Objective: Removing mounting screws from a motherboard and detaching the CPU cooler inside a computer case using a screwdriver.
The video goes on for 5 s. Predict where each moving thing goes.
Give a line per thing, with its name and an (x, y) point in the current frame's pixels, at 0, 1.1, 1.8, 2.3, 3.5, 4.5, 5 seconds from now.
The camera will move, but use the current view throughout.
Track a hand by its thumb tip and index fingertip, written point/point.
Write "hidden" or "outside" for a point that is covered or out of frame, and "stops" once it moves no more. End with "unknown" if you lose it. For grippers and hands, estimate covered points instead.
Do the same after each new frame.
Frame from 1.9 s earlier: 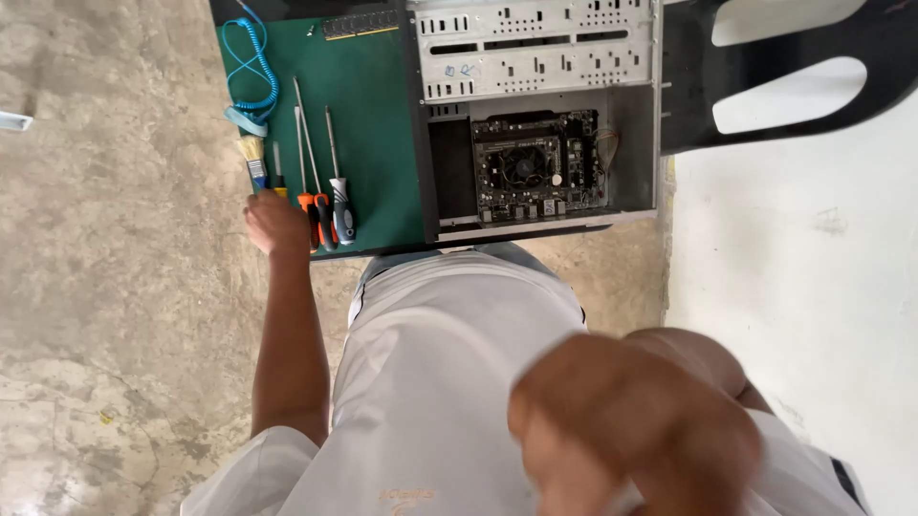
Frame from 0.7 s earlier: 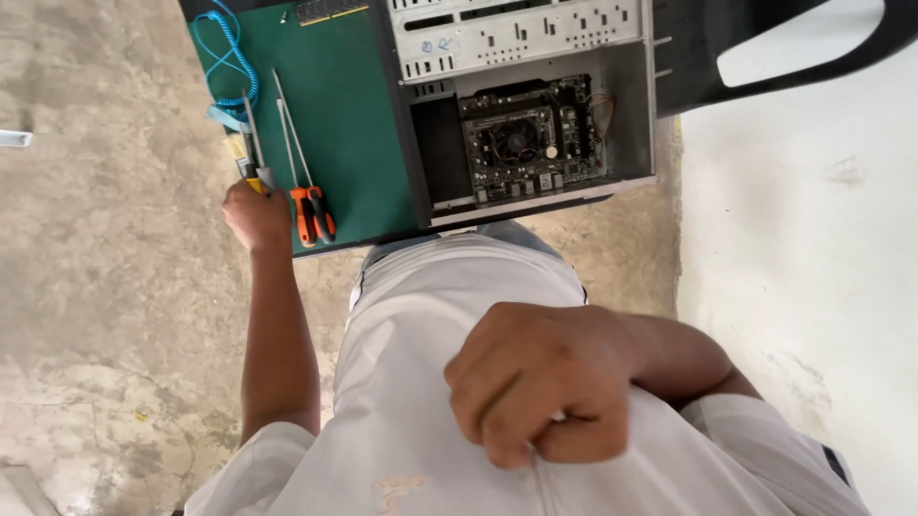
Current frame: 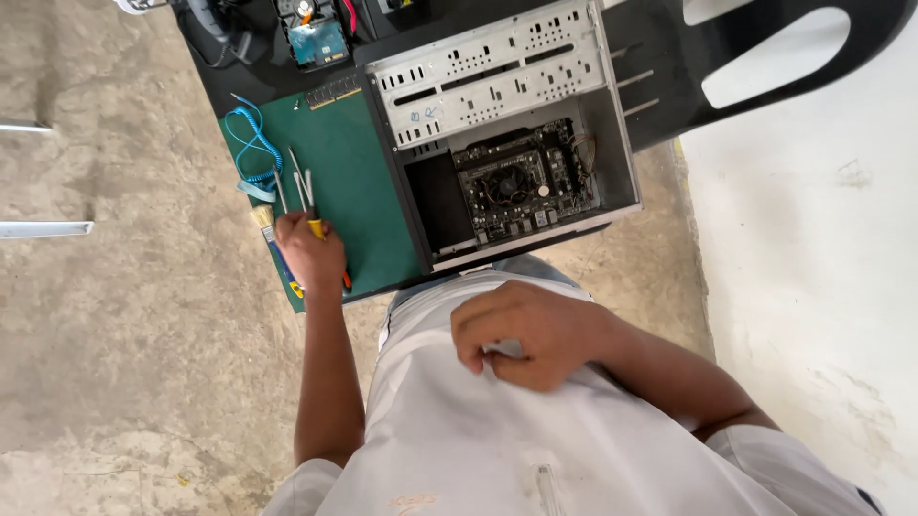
yellow and black screwdriver: (313, 219) (581, 163) (546, 150) (530, 155) (523, 161) (528, 164) (548, 145)
grey and white handled screwdriver: (283, 205) (293, 238) stops
left hand: (323, 228)/(316, 224) (512, 178)/(512, 154) (522, 174)/(523, 160) (501, 166)/(516, 152) (538, 165)/(531, 150) (533, 156)/(524, 160) (538, 166)/(544, 153)
right hand: (477, 364)/(476, 377) (586, 163)/(584, 157) (544, 150)/(551, 147) (527, 154)/(553, 163) (519, 165)/(539, 163) (530, 163)/(538, 161) (525, 143)/(530, 131)

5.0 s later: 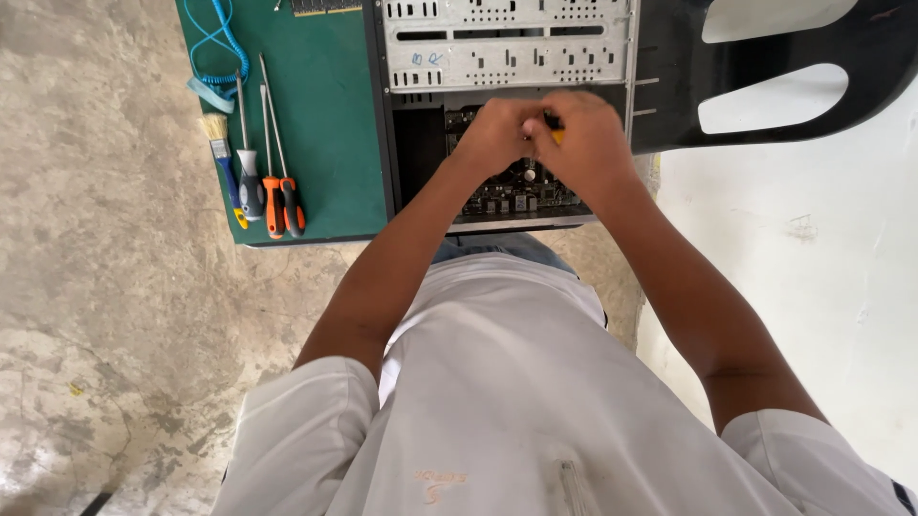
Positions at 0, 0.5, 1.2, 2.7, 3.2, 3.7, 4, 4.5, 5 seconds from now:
yellow and black screwdriver: (552, 132) (532, 132) (540, 126) (540, 127) (546, 117) (547, 130) (505, 137) (498, 139) (477, 142)
left hand: (535, 150)/(545, 138) (541, 145)/(541, 130) (533, 144)/(547, 131) (537, 144)/(531, 129) (497, 143)/(501, 132) (459, 146)/(461, 148) (460, 149)/(464, 142) (474, 141)/(481, 135) (477, 145)/(495, 136)
right hand: (531, 124)/(539, 111) (539, 133)/(538, 129) (544, 139)/(538, 134) (531, 135)/(534, 98) (555, 117)/(547, 109) (556, 135)/(547, 124) (513, 141)/(509, 123) (500, 145)/(498, 127) (486, 142)/(489, 133)

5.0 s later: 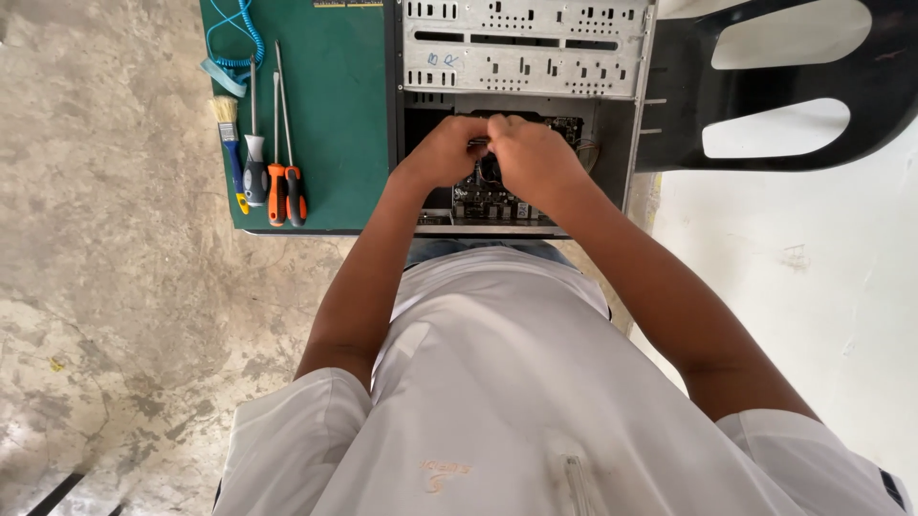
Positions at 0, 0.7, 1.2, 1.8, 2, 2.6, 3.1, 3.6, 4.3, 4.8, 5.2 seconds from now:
yellow and black screwdriver: (488, 145) (487, 139) (482, 143) (487, 147) (492, 149) (488, 140) (486, 141) (490, 133) (491, 129) (489, 132) (508, 131)
left hand: (487, 148)/(505, 140) (495, 147)/(487, 147) (490, 150)/(498, 142) (494, 151)/(487, 159) (498, 158)/(494, 146) (495, 137)/(485, 149) (501, 150)/(510, 135) (503, 135)/(491, 137) (500, 136)/(497, 129) (503, 134)/(510, 114) (512, 149)/(512, 124)
right hand: (496, 145)/(500, 137) (486, 145)/(504, 145) (494, 166)/(498, 157) (492, 145)/(495, 144) (495, 150)/(495, 146) (492, 140)/(503, 149) (514, 143)/(501, 139) (499, 134)/(507, 133) (493, 140)/(506, 136) (508, 131)/(490, 121) (508, 130)/(506, 117)

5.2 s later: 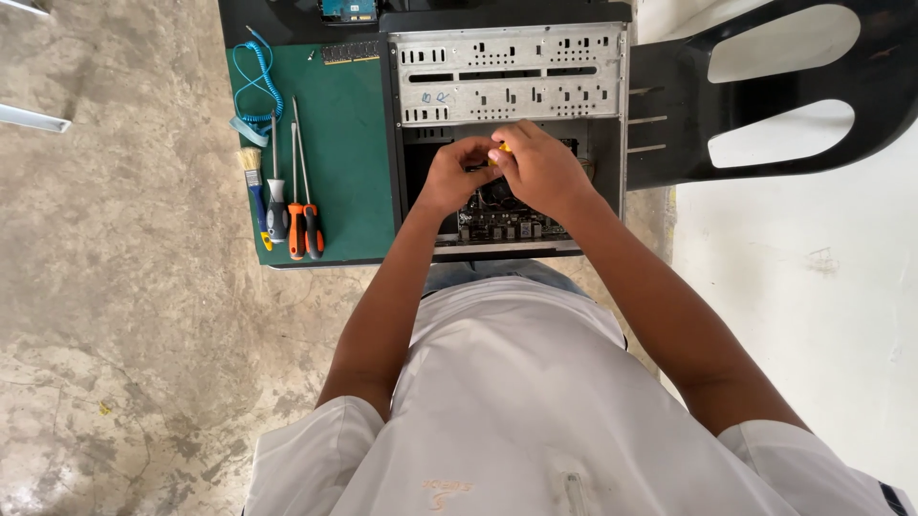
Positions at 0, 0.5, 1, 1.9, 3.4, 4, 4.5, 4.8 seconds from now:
yellow and black screwdriver: (499, 153) (564, 177) (552, 202) (529, 199) (544, 201) (529, 204) (527, 201) (536, 199)
left hand: (506, 170)/(504, 147) (477, 165)/(481, 153) (507, 214)/(520, 180) (493, 211)/(512, 186) (538, 214)/(552, 199) (529, 214)/(542, 200) (550, 223)/(551, 196) (538, 208)/(546, 198)
right hand: (496, 152)/(496, 141) (571, 164)/(574, 166) (558, 196)/(562, 189) (523, 200)/(546, 201) (533, 205)/(557, 215) (535, 225)/(551, 214) (536, 212)/(529, 202) (549, 205)/(525, 187)

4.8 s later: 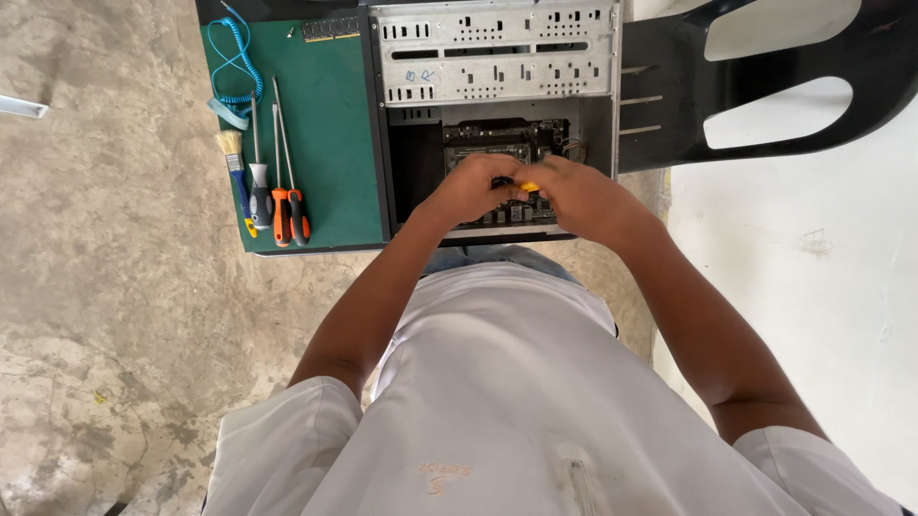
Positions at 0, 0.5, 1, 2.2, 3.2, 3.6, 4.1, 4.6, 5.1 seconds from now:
yellow and black screwdriver: (525, 185) (525, 186) (533, 187) (514, 178) (526, 175) (501, 172) (494, 175) (492, 172) (485, 183)
left hand: (527, 194)/(535, 184) (534, 200)/(528, 180) (538, 200)/(534, 186) (537, 191)/(524, 186) (470, 174)/(477, 169) (490, 182)/(503, 165) (486, 183)/(498, 171) (478, 183)/(491, 177) (473, 189)/(488, 182)
right hand: (538, 190)/(514, 172) (529, 194)/(530, 179) (529, 195)/(527, 162) (524, 191)/(526, 199) (525, 163)/(531, 150) (491, 171)/(494, 153) (487, 177)/(488, 166) (480, 176)/(481, 165) (478, 189)/(492, 188)

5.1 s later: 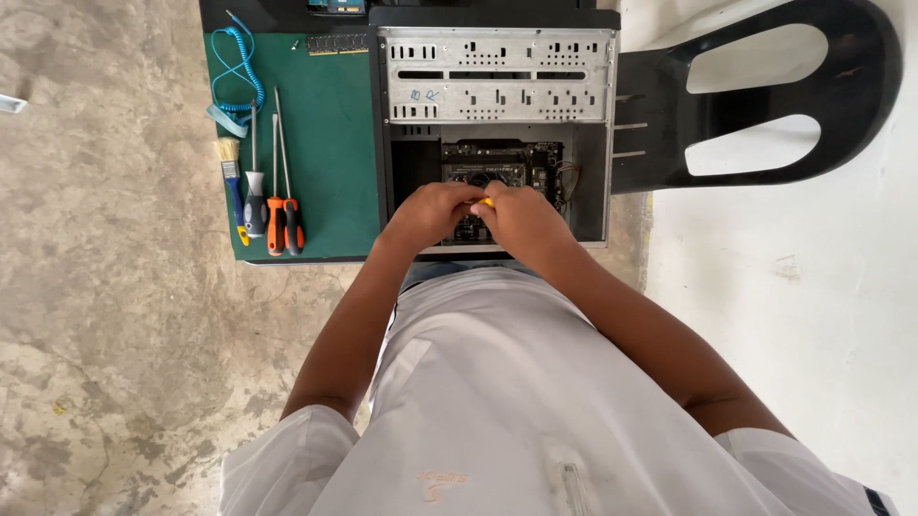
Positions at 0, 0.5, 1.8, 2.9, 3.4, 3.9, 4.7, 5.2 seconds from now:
yellow and black screwdriver: (485, 202) (470, 216) (471, 213) (476, 214) (473, 208) (475, 205) (484, 210) (487, 201)
left hand: (473, 208)/(488, 201) (460, 218)/(483, 217) (471, 216)/(462, 210) (486, 219)/(479, 222) (471, 211)/(464, 205) (475, 213)/(463, 211) (485, 217)/(475, 213) (488, 209)/(474, 201)
right hand: (478, 208)/(491, 207) (467, 218)/(476, 207) (459, 231)/(491, 220) (483, 216)/(489, 221) (470, 218)/(475, 207) (483, 217)/(481, 226) (489, 218)/(481, 220) (473, 209)/(480, 203)

